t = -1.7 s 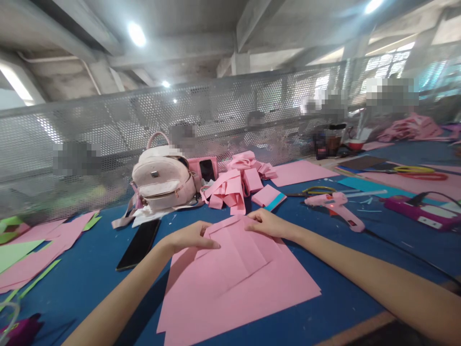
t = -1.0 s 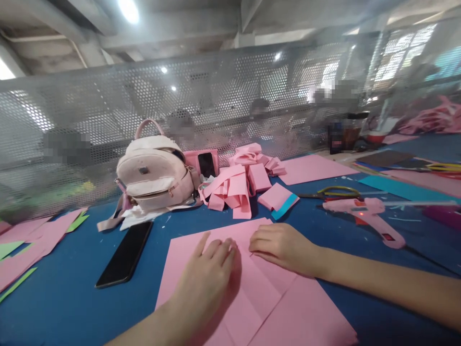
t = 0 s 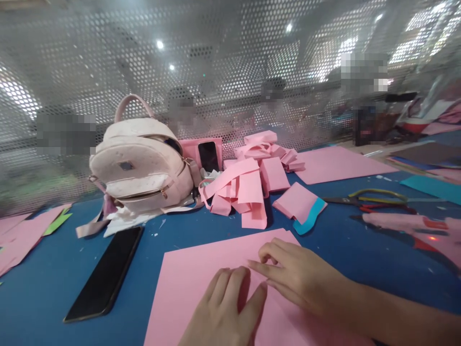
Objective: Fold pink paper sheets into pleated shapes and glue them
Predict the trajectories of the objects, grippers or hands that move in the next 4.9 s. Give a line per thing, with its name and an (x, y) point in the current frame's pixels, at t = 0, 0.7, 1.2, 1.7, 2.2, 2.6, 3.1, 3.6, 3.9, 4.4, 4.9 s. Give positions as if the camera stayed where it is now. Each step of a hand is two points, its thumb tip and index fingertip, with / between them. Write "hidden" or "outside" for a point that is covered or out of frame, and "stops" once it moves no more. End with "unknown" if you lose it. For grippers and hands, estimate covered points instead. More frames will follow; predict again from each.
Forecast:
creased pink paper sheet: (268, 317) (278, 333) outside (272, 324) (257, 318) outside outside outside outside outside outside
left hand: (245, 304)/(263, 282) (239, 318)/(267, 289) (243, 340)/(269, 300) (257, 339)/(268, 295) (217, 331)/(204, 311) outside/(204, 328) outside (234, 323)/(214, 321) (245, 326)/(220, 325) (234, 296)/(206, 306) (246, 313)/(206, 325)
right hand: (269, 271)/(251, 268) (307, 286)/(275, 273) (304, 292)/(278, 284) (280, 301)/(266, 302) (287, 294)/(265, 292) (289, 295)/(275, 295) (278, 310)/(293, 305) (267, 318)/(272, 302) (233, 302)/(250, 315) (231, 268)/(244, 276) (239, 314)/(261, 314)

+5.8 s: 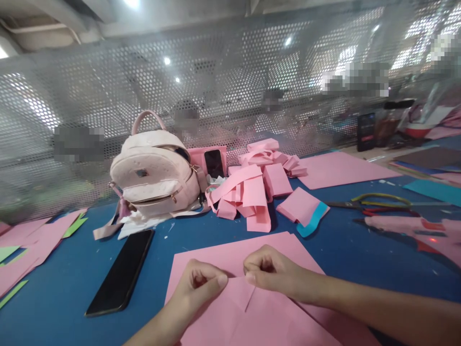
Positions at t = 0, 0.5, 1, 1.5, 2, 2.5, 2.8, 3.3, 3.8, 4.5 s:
creased pink paper sheet: (256, 320) (256, 321) (253, 320) (255, 321) (247, 315) (246, 317) (246, 324) (245, 319) (237, 300) (247, 333)
left hand: (235, 275)/(213, 305) (236, 276)/(226, 297) (239, 305)/(239, 306) unknown
right hand: (244, 286)/(272, 279) (239, 277)/(263, 277) (243, 286)/(264, 290) (244, 289)/(260, 293) (239, 276)/(262, 281) (243, 275)/(260, 278) (246, 286)/(257, 291) (239, 264)/(257, 275) (239, 252)/(256, 257) (244, 284)/(268, 280)

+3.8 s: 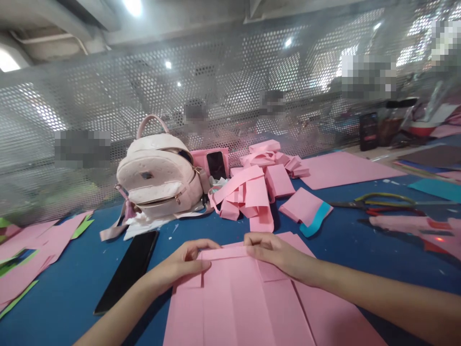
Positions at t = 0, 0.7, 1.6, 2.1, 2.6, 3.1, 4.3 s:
creased pink paper sheet: (241, 298) (252, 330) (243, 314) (243, 308) (245, 319) (249, 338) (251, 335)
right hand: (242, 251)/(259, 257) (248, 282)/(271, 278) (249, 273)/(275, 267) (248, 255)/(271, 261) (250, 277)/(271, 276) (255, 299)/(275, 295) (242, 289)/(272, 276)

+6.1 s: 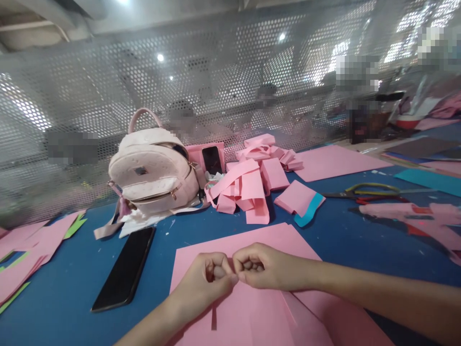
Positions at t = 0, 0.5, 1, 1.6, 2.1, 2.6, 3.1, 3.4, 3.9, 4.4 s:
creased pink paper sheet: (256, 317) (261, 321) (260, 314) (263, 323) (267, 319) (269, 325) (260, 321) (257, 315) outside outside
left hand: (239, 275)/(226, 282) (241, 273)/(227, 282) (240, 266)/(226, 277) (249, 283)/(225, 299) (247, 278)/(219, 293) (250, 284)/(220, 300) (246, 274)/(219, 290) (235, 261)/(215, 283) (231, 266)/(225, 278) outside/(255, 296)
right hand: (248, 281)/(250, 281) (249, 279)/(254, 277) (250, 274)/(258, 269) (251, 288)/(259, 283) (252, 283)/(262, 278) (252, 285)/(270, 280) (250, 279)/(272, 272) (252, 271)/(274, 265) (254, 283)/(259, 275) (310, 295)/(278, 283)

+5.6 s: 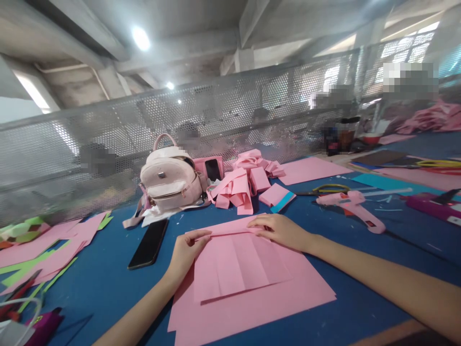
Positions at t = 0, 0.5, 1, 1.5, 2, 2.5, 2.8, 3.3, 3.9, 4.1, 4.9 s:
creased pink paper sheet: (239, 259) (241, 264) (243, 266) (245, 266) (244, 266) (244, 267) (242, 265) (242, 267) (238, 262) (235, 244) (237, 244)
left hand: (210, 235)/(212, 234) (209, 233)/(208, 243) (210, 235)/(210, 236) (214, 240)/(211, 246) (210, 240)/(200, 251) (207, 237)/(206, 248) (207, 238)/(200, 251) (213, 241)/(213, 244) (210, 236)/(208, 235) (210, 239)/(206, 221) (208, 252)/(213, 232)
right hand: (254, 231)/(247, 228) (254, 236)/(251, 233) (252, 227)/(253, 233) (253, 218)/(264, 227) (254, 219)/(266, 225) (254, 218)/(267, 224) (255, 217)/(266, 225) (254, 222)/(262, 227) (252, 223)/(255, 226) (256, 215)/(257, 218) (257, 223)/(248, 216)

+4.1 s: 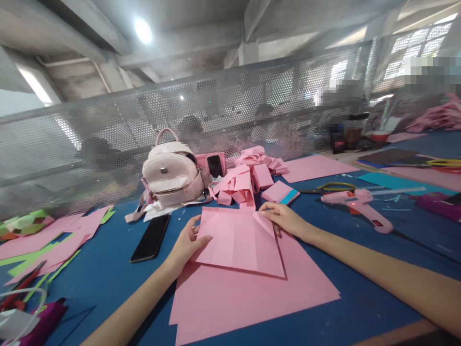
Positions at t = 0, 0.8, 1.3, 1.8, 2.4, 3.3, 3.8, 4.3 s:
creased pink paper sheet: (238, 240) (239, 241) (231, 239) (236, 238) (246, 240) (245, 258) (246, 258) (243, 246)
left hand: (213, 235)/(208, 217) (211, 248)/(215, 228) (213, 234)/(214, 222) (223, 234)/(217, 219) (227, 233)/(224, 223) (204, 208)/(193, 217) (223, 200)/(219, 201) (201, 221)/(201, 213)
right hand: (259, 212)/(261, 215) (260, 219)/(252, 212) (239, 277)/(222, 231) (233, 267)/(215, 229) (243, 207)/(235, 213) (295, 233)/(323, 255) (248, 215)/(245, 214) (254, 203)/(258, 209)

